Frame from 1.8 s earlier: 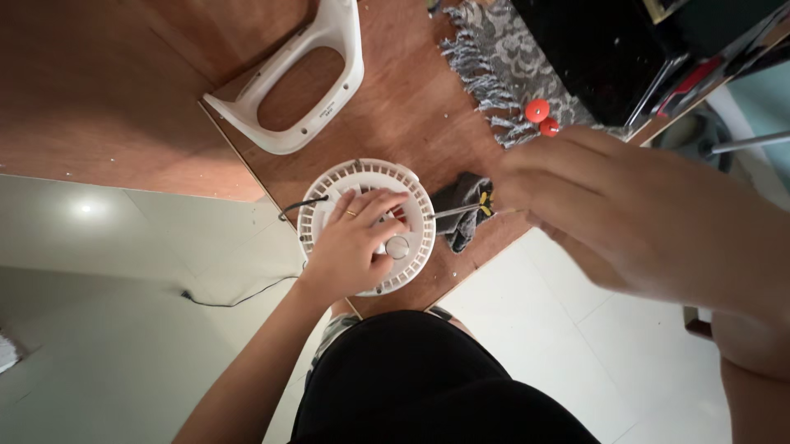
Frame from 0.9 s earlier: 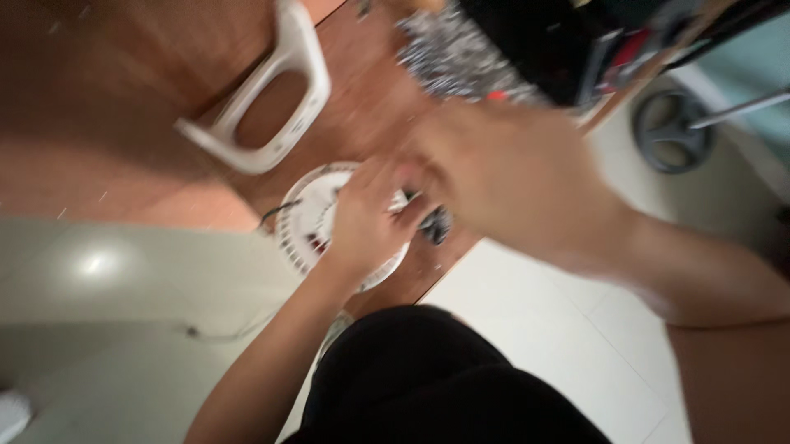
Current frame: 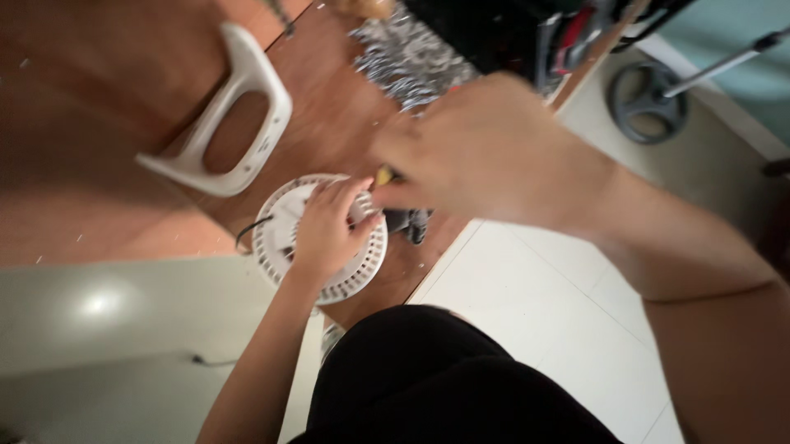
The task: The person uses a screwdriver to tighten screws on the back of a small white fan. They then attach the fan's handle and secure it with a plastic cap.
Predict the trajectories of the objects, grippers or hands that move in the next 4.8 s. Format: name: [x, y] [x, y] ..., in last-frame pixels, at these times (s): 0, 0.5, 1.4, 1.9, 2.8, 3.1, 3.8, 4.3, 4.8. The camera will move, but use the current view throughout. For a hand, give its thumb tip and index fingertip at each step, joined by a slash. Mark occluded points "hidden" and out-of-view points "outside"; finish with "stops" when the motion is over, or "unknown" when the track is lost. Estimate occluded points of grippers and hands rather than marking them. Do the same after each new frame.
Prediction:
yellow and black screwdriver: [384, 176] [395, 175] [397, 164] [400, 196] [481, 142] [466, 144] [403, 191] [395, 208] [416, 174]
left hand: [380, 217]/[367, 183] [411, 204]/[381, 178] [406, 197]/[394, 189] [376, 224]/[362, 190] [371, 218]/[360, 195] [372, 216]/[361, 194] [367, 221]/[359, 194] stops
right hand: [385, 203]/[424, 158] [388, 143]/[441, 139] [446, 162]/[442, 159] [428, 192]/[401, 173] [527, 134]/[536, 131] [503, 122]/[501, 115] [423, 186]/[421, 161] [416, 216]/[408, 190] [440, 167]/[453, 149]

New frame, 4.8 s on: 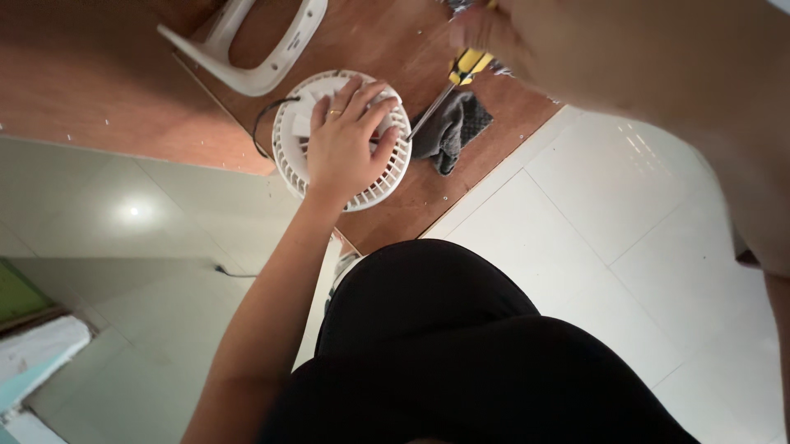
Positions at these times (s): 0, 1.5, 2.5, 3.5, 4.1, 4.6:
small white fan: [342, 141] [317, 155] [340, 129] [331, 131] stops
yellow and black screwdriver: [462, 72] hidden [433, 94] [432, 84] [432, 98] [421, 101]
left hand: [393, 132]/[393, 105] [411, 117]/[406, 102] [389, 167]/[391, 103] stops
right hand: [492, 63]/[511, 43] [450, 133]/[419, 91] [500, 117]/[510, 118] [513, 93]/[472, 70] [506, 117]/[492, 100] [448, 85]/[500, 104]

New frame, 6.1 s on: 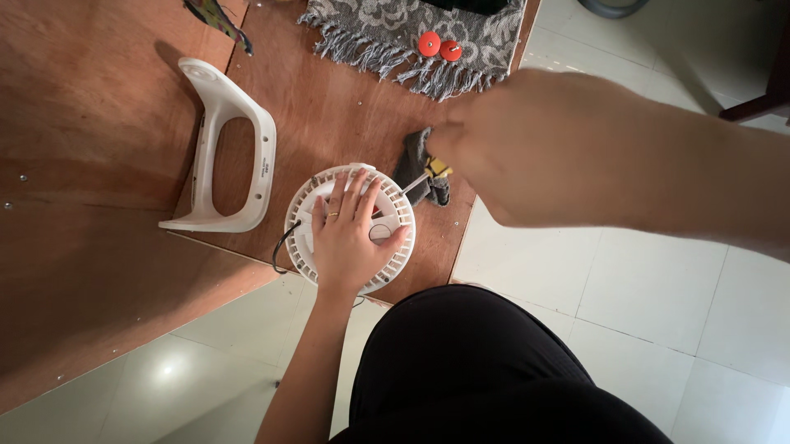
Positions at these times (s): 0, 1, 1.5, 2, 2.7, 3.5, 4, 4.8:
yellow and black screwdriver: [433, 169] [427, 165] [418, 169] [423, 166] [426, 162] [413, 179] [419, 158] [415, 172]
left hand: [405, 229]/[376, 181] [404, 230]/[375, 183] [406, 228]/[377, 181] [405, 228]/[376, 180] [405, 221]/[377, 178] [412, 188]/[402, 180] stops
right hand: [496, 163]/[471, 152] [467, 161]/[445, 128] [472, 171]/[468, 157] [435, 151]/[474, 152] [442, 155]/[429, 104] [473, 195]/[441, 146] [494, 155]/[474, 121] [465, 160]/[478, 153]

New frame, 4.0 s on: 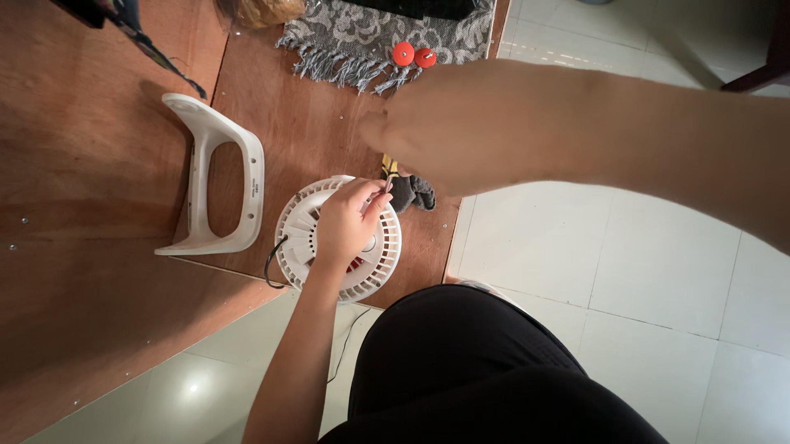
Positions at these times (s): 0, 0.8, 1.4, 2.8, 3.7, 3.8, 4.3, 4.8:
small white fan: [338, 238] [338, 238] [338, 238] [338, 238] [331, 245] [331, 248] [326, 254] [308, 249]
yellow and black screwdriver: [389, 169] [387, 183] [382, 181] [388, 173] [462, 92] [468, 75] [413, 83] [402, 67]
left hand: [389, 195]/[384, 186] [390, 195]/[385, 187] [385, 194]/[382, 187] [386, 195]/[388, 188] [375, 230]/[316, 187] [375, 238]/[312, 194] [374, 250]/[323, 225] [268, 229]/[268, 218]
right hand: [450, 162]/[427, 132] [424, 170]/[435, 162] [420, 153]/[415, 151] [426, 166]/[431, 143] [486, 52]/[497, 33] [512, 16]/[513, 22] [461, 35]/[452, 51] [441, 20]/[434, 32]

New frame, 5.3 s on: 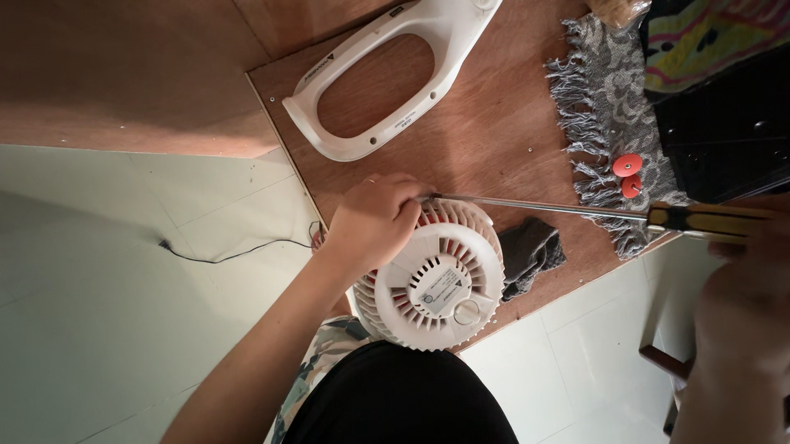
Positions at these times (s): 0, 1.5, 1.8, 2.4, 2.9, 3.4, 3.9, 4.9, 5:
yellow and black screwdriver: [657, 218] [590, 215] [592, 217] [604, 204] [601, 203] [613, 206] [604, 223] [606, 271] [593, 274]
left hand: [411, 197]/[425, 198] [413, 201]/[422, 196] [413, 193]/[420, 181] [419, 188]/[417, 186] [424, 195]/[424, 191] [422, 195]/[422, 191] [441, 180]/[444, 172] [460, 236]/[452, 185] [518, 264]/[512, 212]
right hand: [767, 249]/[747, 243] [702, 241]/[723, 219] [696, 229]/[709, 221] [713, 216]/[728, 197] [712, 222]/[727, 204] [720, 222]/[764, 182] [674, 256]/[741, 204] [645, 304]/[740, 270] [617, 310]/[715, 258]

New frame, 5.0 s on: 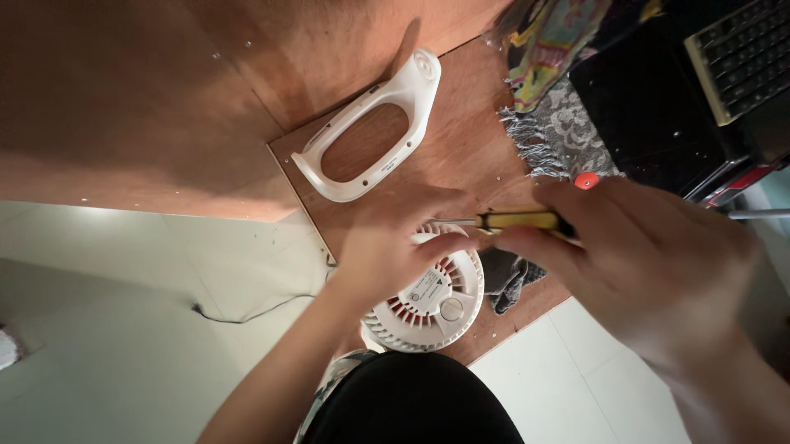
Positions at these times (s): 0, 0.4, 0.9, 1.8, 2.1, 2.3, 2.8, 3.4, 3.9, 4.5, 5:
yellow and black screwdriver: [490, 222] [477, 195] [459, 184] [468, 209] [474, 198] [490, 192] [480, 204] [462, 184] [464, 179] [466, 184] [471, 201]
left hand: [463, 240]/[453, 203] [469, 210]/[462, 192] [458, 199]/[452, 181] [461, 212]/[463, 200] [443, 209]/[447, 192] [411, 209]/[418, 203] [409, 218]/[422, 212] [447, 211]/[453, 201] [422, 217]/[433, 204] [399, 219]/[410, 219] [440, 225]/[444, 210]
right hand: [511, 245]/[556, 198] [562, 252]/[592, 195] [590, 309]/[609, 248] [536, 225]/[521, 180] [510, 212]/[522, 165] [532, 189]/[548, 145] [508, 222]/[567, 196] [484, 184]/[484, 144] [492, 180]/[502, 139] [486, 195]/[505, 149] [443, 211]/[531, 200]

